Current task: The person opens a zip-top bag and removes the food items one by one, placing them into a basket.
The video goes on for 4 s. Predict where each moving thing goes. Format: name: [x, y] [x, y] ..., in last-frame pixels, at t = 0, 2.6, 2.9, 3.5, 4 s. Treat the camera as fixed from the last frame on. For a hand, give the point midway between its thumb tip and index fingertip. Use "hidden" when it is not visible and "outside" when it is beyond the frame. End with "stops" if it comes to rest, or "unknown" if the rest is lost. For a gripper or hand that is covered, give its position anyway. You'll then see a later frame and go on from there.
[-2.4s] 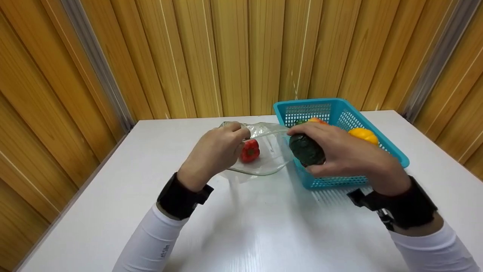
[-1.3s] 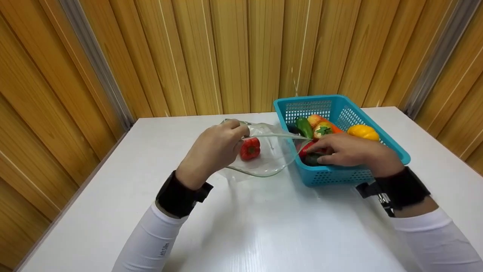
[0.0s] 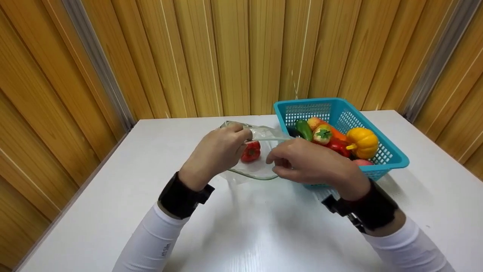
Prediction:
clear zip-top bag: [255, 151] [249, 147] stops
small red bell pepper: [251, 152] hidden hidden [254, 157] [281, 159]
left hand: [250, 145] [252, 150] [248, 148] [243, 144] [239, 142]

